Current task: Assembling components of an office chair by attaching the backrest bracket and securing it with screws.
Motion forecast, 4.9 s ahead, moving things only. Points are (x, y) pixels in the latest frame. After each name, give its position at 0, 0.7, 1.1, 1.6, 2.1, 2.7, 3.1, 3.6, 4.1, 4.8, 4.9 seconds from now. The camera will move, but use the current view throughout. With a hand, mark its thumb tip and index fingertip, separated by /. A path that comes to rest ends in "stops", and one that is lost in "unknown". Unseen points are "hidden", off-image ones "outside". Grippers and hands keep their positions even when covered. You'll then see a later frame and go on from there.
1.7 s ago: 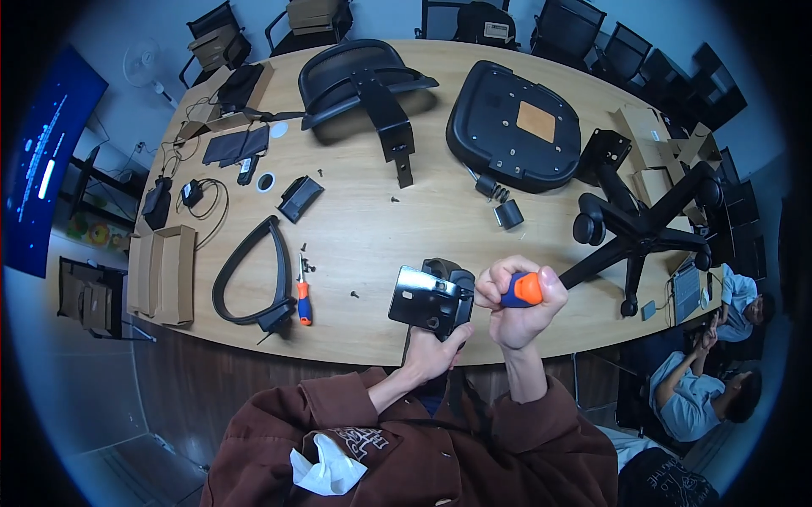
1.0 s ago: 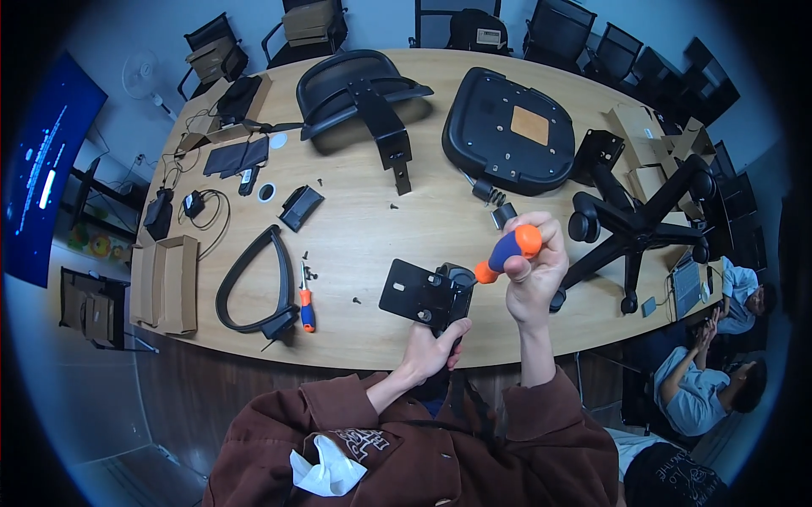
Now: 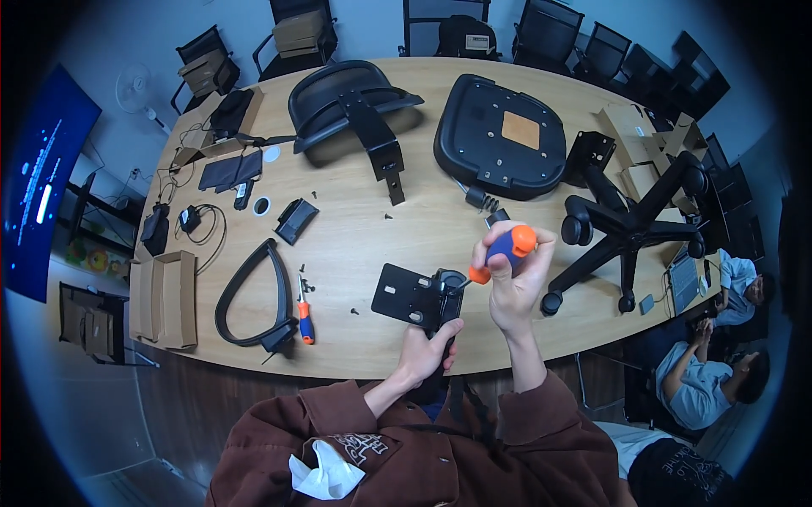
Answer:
orange and blue screwdriver: (497, 253) (479, 256) (493, 259) (506, 267) (498, 271) (500, 268) (498, 257) (495, 258) (494, 261) (484, 251) (482, 251)
left hand: (460, 321)/(455, 331) (456, 322)/(453, 331) (455, 324)/(451, 331) (460, 326)/(454, 336) (468, 335)/(449, 344) (421, 315)/(449, 343) (426, 315)/(448, 341) (426, 316)/(446, 341) (432, 314)/(445, 338) stops
right hand: (499, 262)/(511, 229) (490, 259)/(493, 218) (496, 267)/(521, 224) (526, 274)/(538, 228) (503, 283)/(535, 228) (497, 272)/(529, 231) (492, 270)/(527, 225) (489, 263)/(518, 210) (508, 267)/(505, 216) (481, 253)/(510, 207) (479, 248)/(500, 205)

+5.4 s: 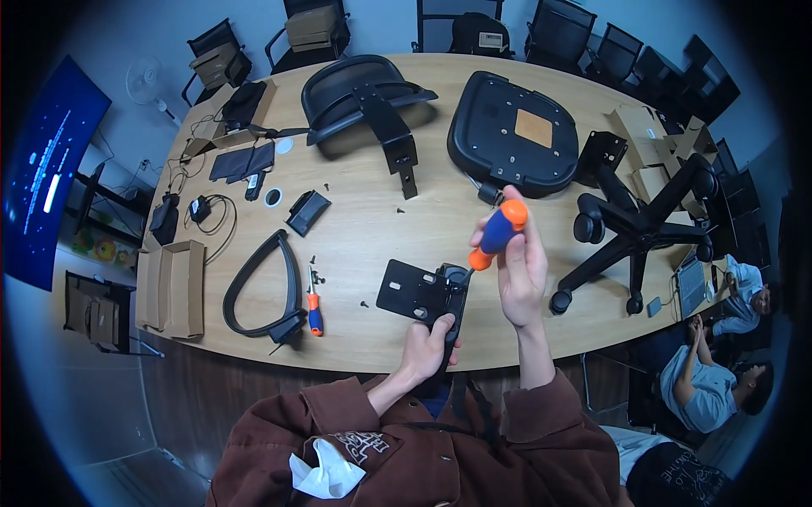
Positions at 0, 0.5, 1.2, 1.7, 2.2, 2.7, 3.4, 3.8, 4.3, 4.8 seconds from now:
orange and blue screwdriver: (494, 238) (495, 245) (505, 253) (490, 237) (499, 233) (500, 234) (486, 258) (481, 288) (484, 272) (506, 231)
small dark screw: (455, 284) (455, 285) (454, 285) (453, 282) (454, 281) (452, 281) hidden hidden (454, 250) (431, 197)
right hand: (512, 234)/(508, 195) (482, 254)/(503, 210) (473, 259)/(500, 224) (504, 238)/(498, 198) (525, 232)/(503, 204) (481, 235)/(494, 204) (453, 278)/(471, 252) (474, 291)/(462, 277) (454, 285)/(463, 264) (479, 228)/(489, 231)

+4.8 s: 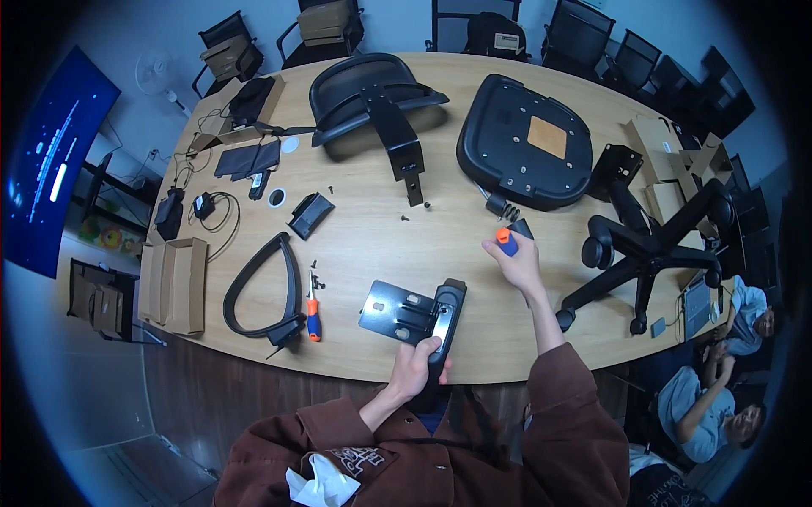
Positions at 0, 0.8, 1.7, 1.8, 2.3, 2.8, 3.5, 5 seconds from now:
orange and blue screwdriver: (511, 248) (435, 195) (528, 326) (527, 338) (513, 352) (501, 355) (480, 350) (480, 325)
black armrest with metal mounting plate: (420, 322) (384, 330) (434, 318) (435, 323) (439, 318) (449, 321) (431, 306) (440, 308)
left hand: (435, 338)/(443, 348) (403, 348)/(418, 355) (420, 315)/(459, 334) (428, 314)/(461, 334) (433, 311)/(466, 335) (450, 318)/(475, 330) (462, 325)/(472, 321) (461, 314)/(468, 322)
right hand: (484, 244)/(494, 247) (429, 197)/(438, 193) (573, 308)/(525, 313) (569, 328)/(518, 333) (541, 353)/(497, 355) (518, 358)/(497, 331) (506, 328)/(464, 339) (505, 343)/(494, 284)

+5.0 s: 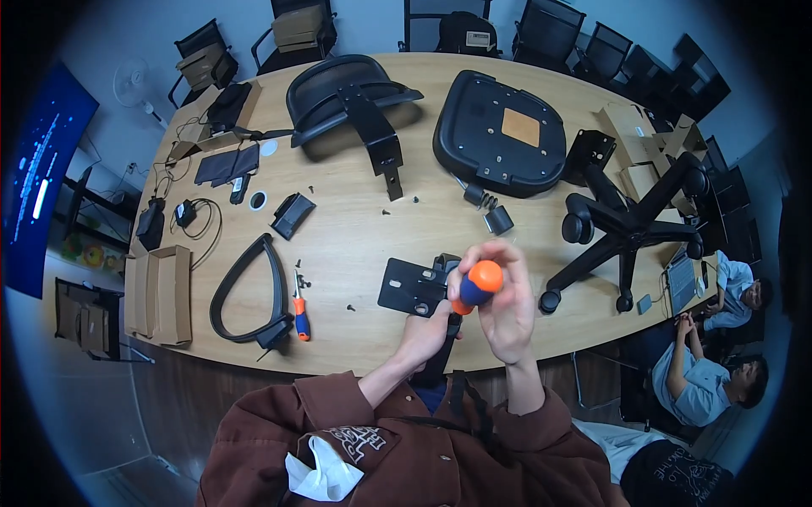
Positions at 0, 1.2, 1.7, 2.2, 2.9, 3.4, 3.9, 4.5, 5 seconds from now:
orange and blue screwdriver: (471, 293) (491, 291) (489, 293) (489, 299) (489, 286) (483, 279) (484, 276) (498, 278) (497, 285)
left hand: (448, 298)/(456, 306) (437, 298)/(462, 313) (439, 298)/(464, 311) (429, 291)/(457, 309) stops
right hand: (498, 306)/(481, 253) (508, 297)/(509, 257) (522, 286)/(486, 252) (494, 332)/(496, 271) (522, 294)/(495, 246) (482, 286)/(487, 246) (495, 292)/(495, 234) (516, 288)/(495, 242) (538, 288)/(506, 239)

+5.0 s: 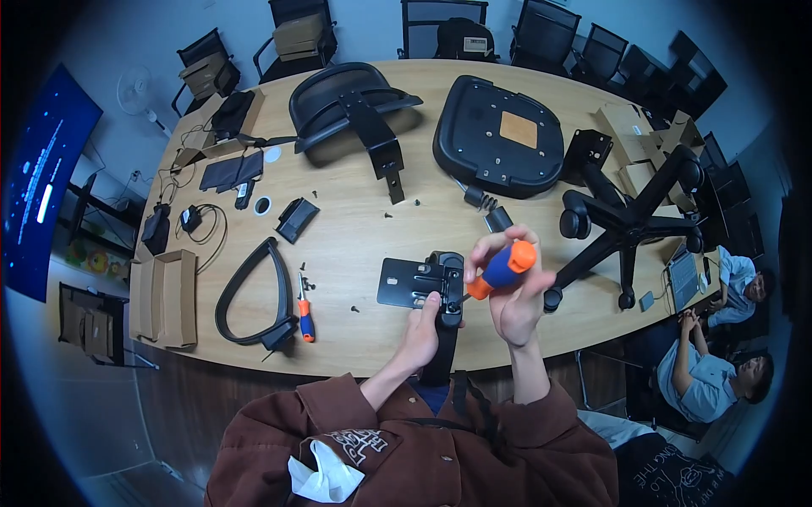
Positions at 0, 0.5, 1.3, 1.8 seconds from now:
orange and blue screwdriver: (495, 274) (479, 278) (492, 267) (489, 293)
right hand: (535, 274)/(502, 231) (524, 262)/(482, 221) (525, 264)/(493, 226) (455, 302)/(463, 274)

